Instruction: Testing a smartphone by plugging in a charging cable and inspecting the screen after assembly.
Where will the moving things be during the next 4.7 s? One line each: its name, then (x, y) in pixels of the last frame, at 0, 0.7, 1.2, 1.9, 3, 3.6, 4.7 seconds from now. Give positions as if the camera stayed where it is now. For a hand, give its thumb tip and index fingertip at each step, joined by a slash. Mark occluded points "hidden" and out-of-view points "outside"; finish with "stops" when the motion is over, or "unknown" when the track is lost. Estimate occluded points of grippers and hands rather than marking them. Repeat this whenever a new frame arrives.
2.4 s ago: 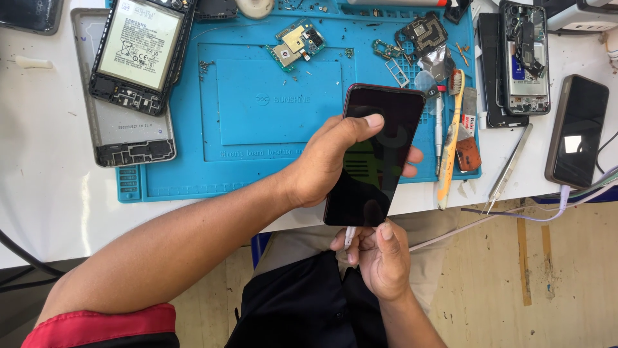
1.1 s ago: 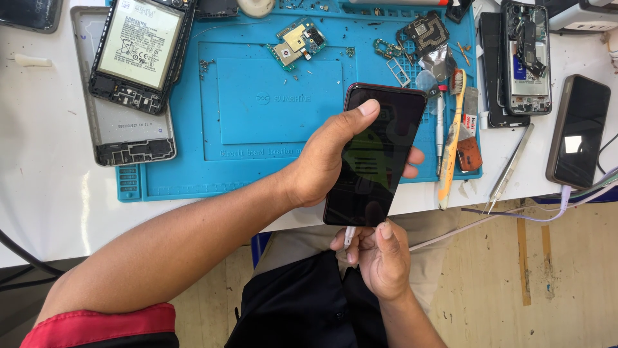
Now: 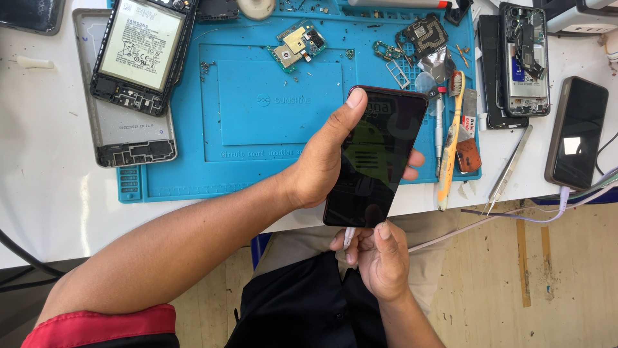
right hand: (383, 226)/(346, 243) (381, 226)/(346, 242) (381, 226)/(346, 243) (376, 225)/(346, 242) (343, 233)/(349, 237) stops

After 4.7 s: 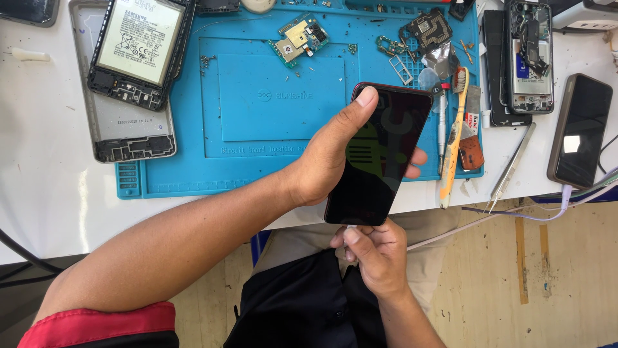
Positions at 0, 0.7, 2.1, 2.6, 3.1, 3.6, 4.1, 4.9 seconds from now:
left hand: (368, 93)/(421, 123) (370, 93)/(422, 127) (368, 93)/(420, 130) (371, 93)/(421, 128) (370, 93)/(422, 129) (373, 95)/(421, 130) (372, 94)/(421, 131) (385, 104)/(418, 144)
right hand: (349, 230)/(347, 237) (371, 219)/(354, 246) stops

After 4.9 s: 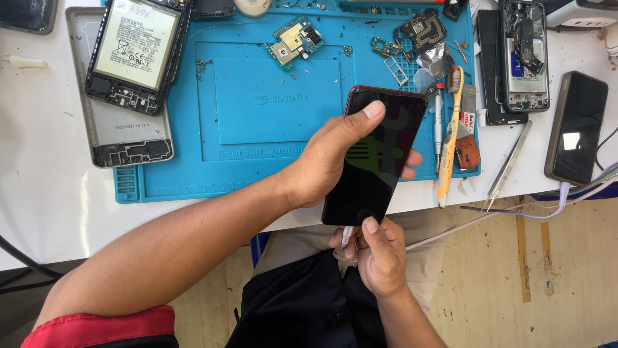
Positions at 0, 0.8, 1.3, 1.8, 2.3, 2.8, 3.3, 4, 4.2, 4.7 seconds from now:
left hand: (379, 104)/(413, 143) (376, 123)/(407, 138) (373, 113)/(408, 134) (368, 99)/(410, 127) (362, 91)/(412, 127) (364, 92)/(410, 126) stops
right hand: (370, 220)/(356, 244) (346, 231)/(344, 234) (346, 230)/(343, 232) stops

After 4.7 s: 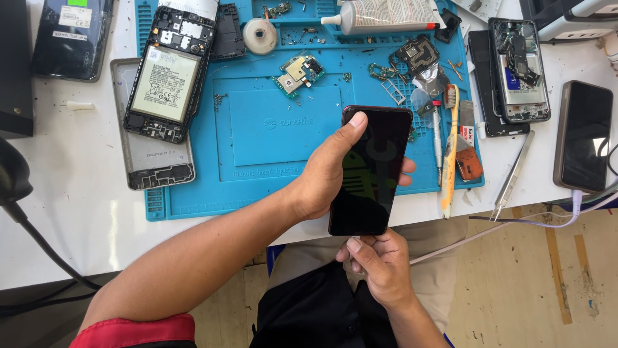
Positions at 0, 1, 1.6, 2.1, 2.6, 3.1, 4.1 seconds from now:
left hand: (359, 115)/(406, 141) (369, 126)/(403, 147) (376, 147)/(401, 151) (376, 142)/(403, 149) (376, 141)/(404, 151) (362, 118)/(408, 144) (344, 115)/(411, 133)

